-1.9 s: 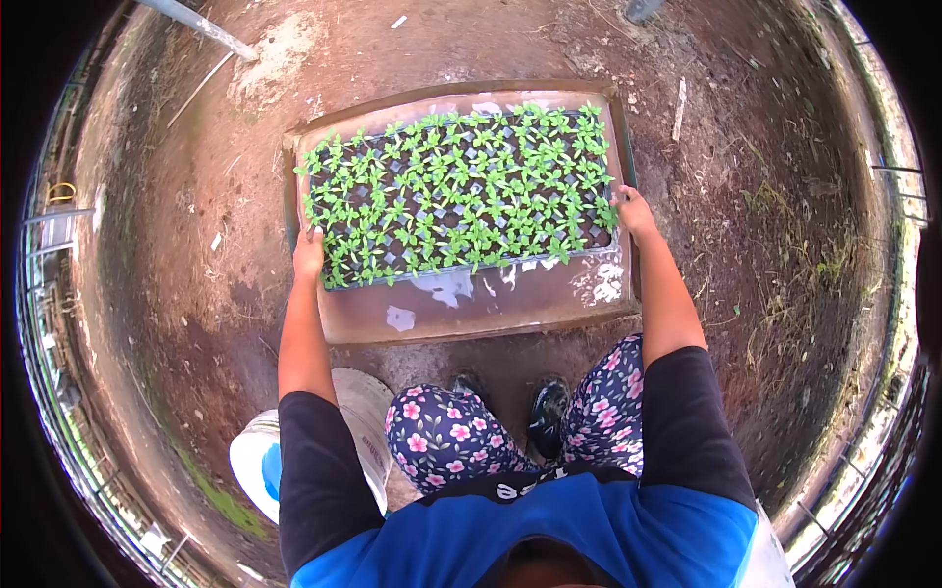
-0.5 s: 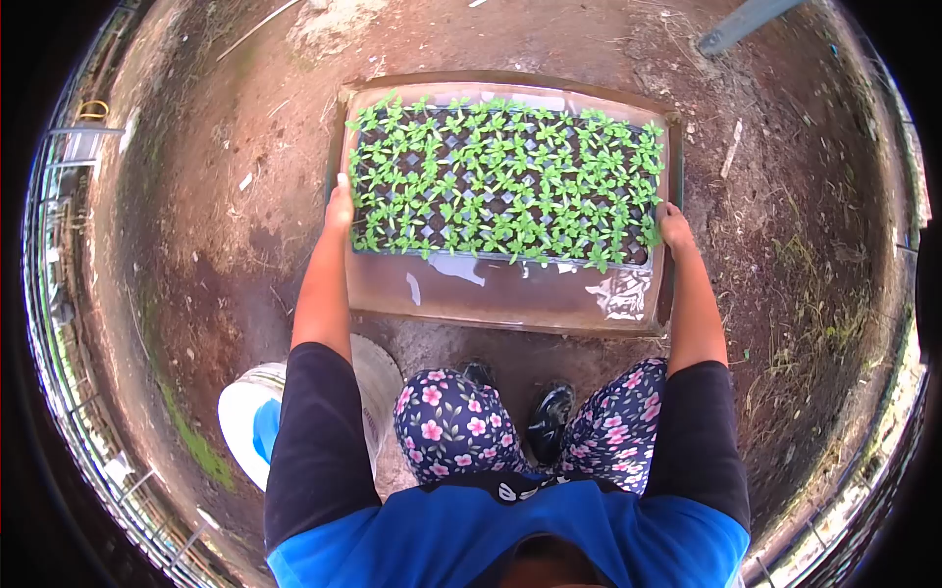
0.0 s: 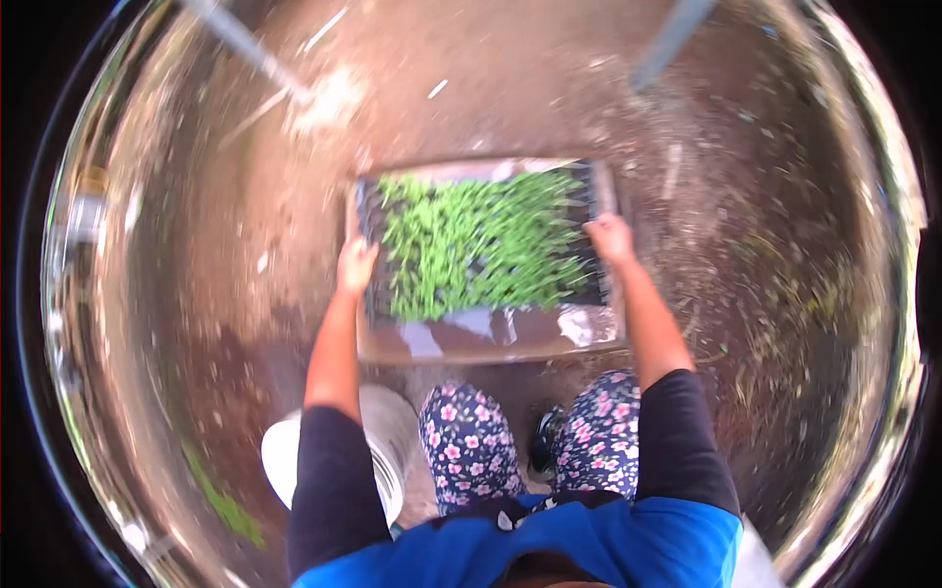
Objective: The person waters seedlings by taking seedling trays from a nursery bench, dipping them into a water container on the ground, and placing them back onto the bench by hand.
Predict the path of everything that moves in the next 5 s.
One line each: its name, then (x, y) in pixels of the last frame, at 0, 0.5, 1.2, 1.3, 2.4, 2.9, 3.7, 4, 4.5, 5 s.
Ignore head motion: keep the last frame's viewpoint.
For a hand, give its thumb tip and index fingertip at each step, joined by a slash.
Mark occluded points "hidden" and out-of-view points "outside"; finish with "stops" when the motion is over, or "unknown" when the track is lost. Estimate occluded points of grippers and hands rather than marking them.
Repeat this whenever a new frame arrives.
black seedling tray: (478, 243) (775, 72) hidden hidden hidden hidden hidden hidden hidden hidden

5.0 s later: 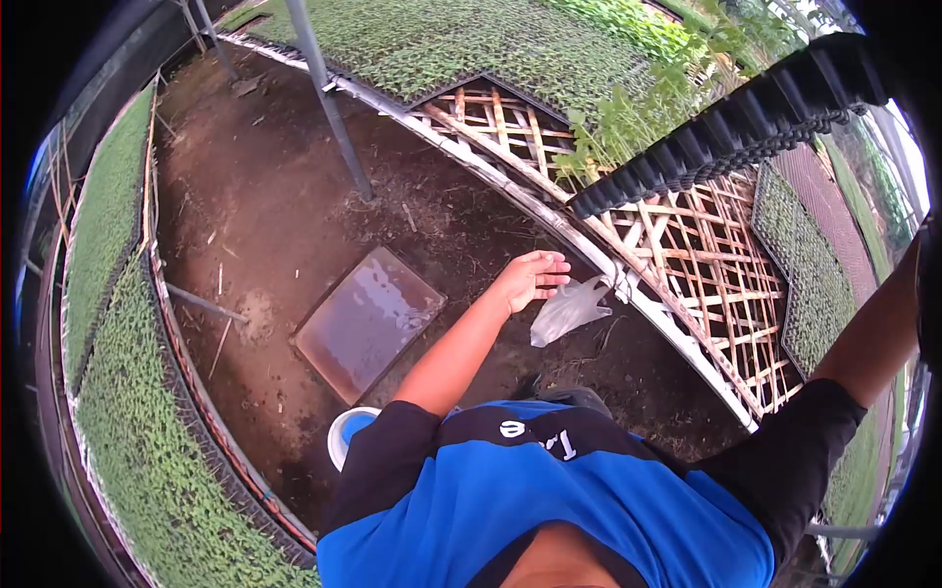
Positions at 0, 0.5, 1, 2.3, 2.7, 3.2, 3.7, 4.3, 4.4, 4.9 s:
black seedling tray: (736, 125) (407, 216) (357, 305) (352, 328) (355, 326) (355, 327) (364, 322) stops
left hand: (551, 258)/(561, 259) (238, 328)/(262, 317) (306, 346)/(299, 348) (319, 346)/(316, 345) (331, 336)/(328, 334) (328, 338)/(325, 336) (325, 337)/(321, 336) (326, 339)/(321, 337) (326, 339)/(321, 337) (320, 346)/(315, 346)
right hand: (877, 103)/(870, 98) (538, 22)/(526, 31) (356, 242)/(360, 239) (406, 266)/(407, 264) (392, 262)/(394, 259) (397, 263)/(400, 260) (398, 272)/(400, 270) (406, 275)/(405, 275) stops

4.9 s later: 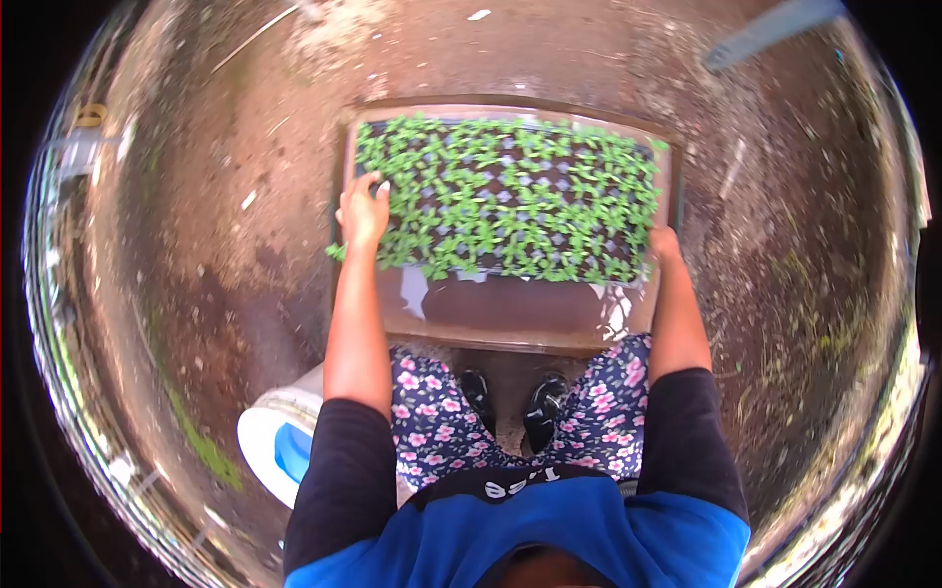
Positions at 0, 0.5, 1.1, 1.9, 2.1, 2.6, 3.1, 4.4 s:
black seedling tray: (505, 198) (495, 197) (515, 185) hidden hidden hidden hidden outside
left hand: (384, 189)/(374, 178) (345, 189)/(353, 206) (337, 163)/(319, 177) unknown
right hand: (651, 230)/(646, 232) (650, 228)/(647, 228) (689, 200)/(698, 217) unknown

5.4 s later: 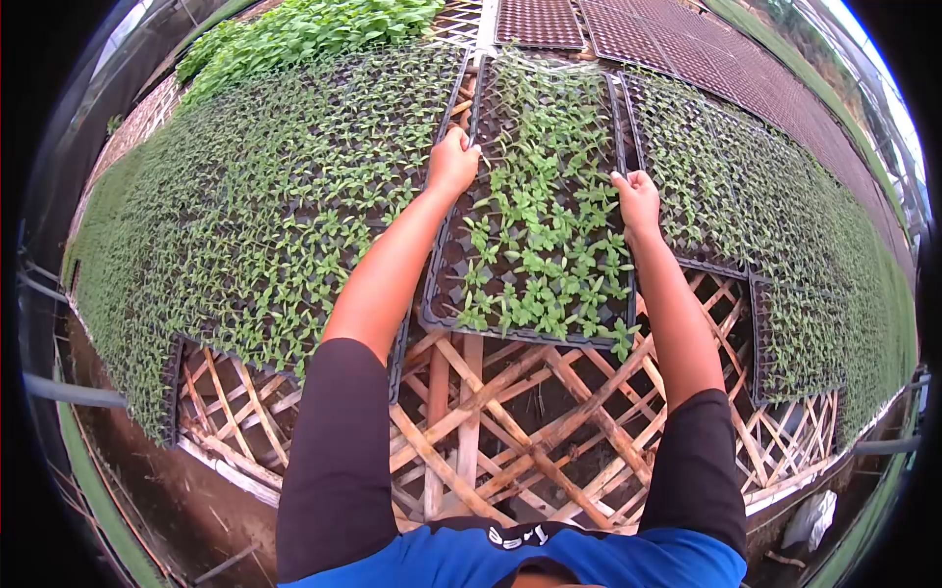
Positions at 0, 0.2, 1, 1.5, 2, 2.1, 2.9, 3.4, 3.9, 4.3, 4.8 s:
black seedling tray: (542, 198) (531, 154) (521, 144) (521, 144) (521, 144) (521, 144) (521, 144) hidden hidden hidden hidden
black seedling tray: (689, 169) (689, 169) (689, 169) (686, 177) (741, 209) (748, 214) (803, 239) outside outside (302, 566) (312, 525)
left hand: (478, 150)/(462, 151) (470, 106)/(459, 102) (480, 121)/(485, 107) (484, 377)/(485, 361) (448, 482)/(448, 468) (437, 506)/(435, 494) outside outside outside outside (317, 560)/(319, 562)
right hand: (614, 174)/(624, 186) (585, 118)/(594, 127) (668, 273)/(663, 272) (700, 246)/(699, 251) (796, 221)/(796, 229) (819, 212)/(821, 223) unknown

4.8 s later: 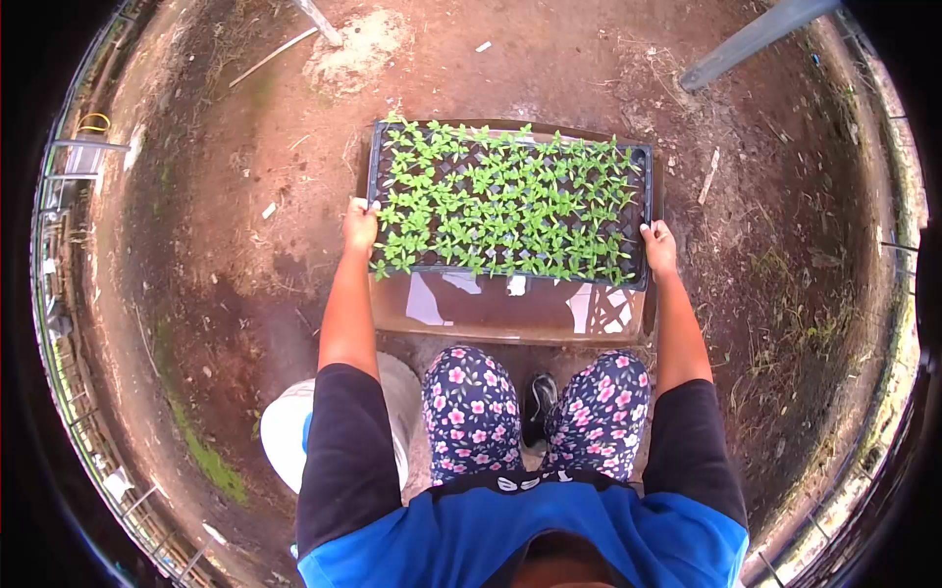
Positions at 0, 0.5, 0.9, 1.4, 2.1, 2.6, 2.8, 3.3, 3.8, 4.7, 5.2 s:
black seedling tray: (509, 206) (502, 212) (516, 219) (508, 216) (512, 217) (510, 211) (505, 212) (507, 207) (673, 36) hidden hidden
left hand: (378, 203)/(373, 207) (364, 218)/(361, 213) (447, 212)/(442, 197) (490, 231)/(489, 217) (452, 210)/(446, 205) (353, 210)/(360, 218) (358, 208)/(363, 220) (391, 195)/(378, 204) (195, 55)/(175, 63) unknown
right hand: (643, 225)/(649, 235) (657, 248)/(658, 245) (665, 251)/(664, 251) (646, 233)/(646, 229) (644, 235)/(645, 231) (634, 245)/(631, 230) (632, 241)/(629, 229) (625, 211)/(628, 220) (895, 180)/(900, 195) unknown

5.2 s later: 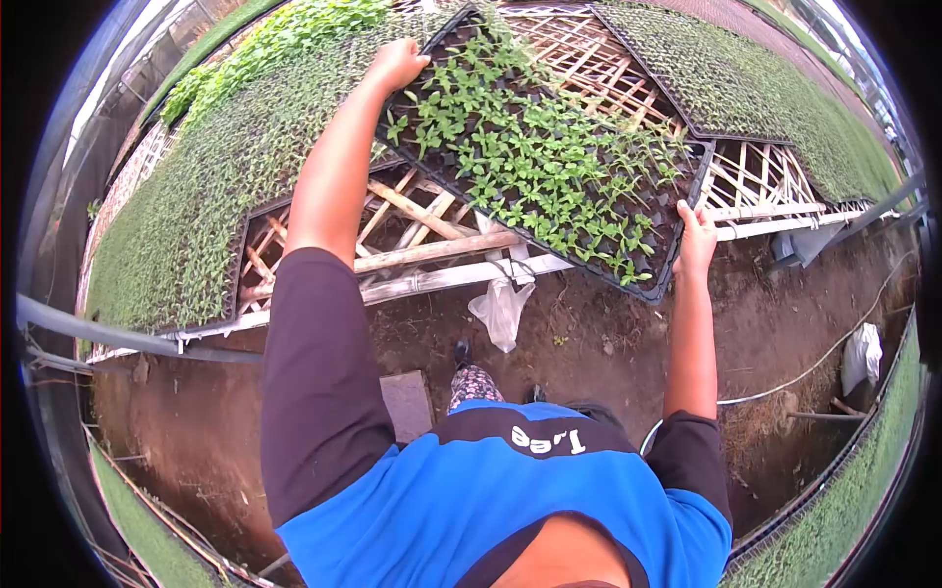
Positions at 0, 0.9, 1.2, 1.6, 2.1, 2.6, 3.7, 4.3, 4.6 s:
black seedling tray: (542, 159) (511, 164) (509, 162) (523, 171) stops
black seedling tray: (729, 110) (729, 110) (729, 110) (729, 110) (729, 110) (729, 110) (753, 111) (718, 120) (739, 112)
left hand: (429, 61)/(413, 59) (473, 70)/(473, 71) (477, 54)/(471, 50) (549, 83)/(542, 75) (727, 266)/(727, 256) (712, 135)/(706, 135) (706, 108)/(703, 107) (671, 111)/(668, 115) (694, 110)/(691, 119)
right hand: (682, 202)/(687, 216) (553, 233)/(558, 236) (543, 242)/(544, 244) (578, 284)/(569, 285) (735, 303)/(729, 299) (783, 224)/(777, 223) (782, 116)/(781, 118) (757, 102)/(753, 101) (792, 85)/(795, 87)

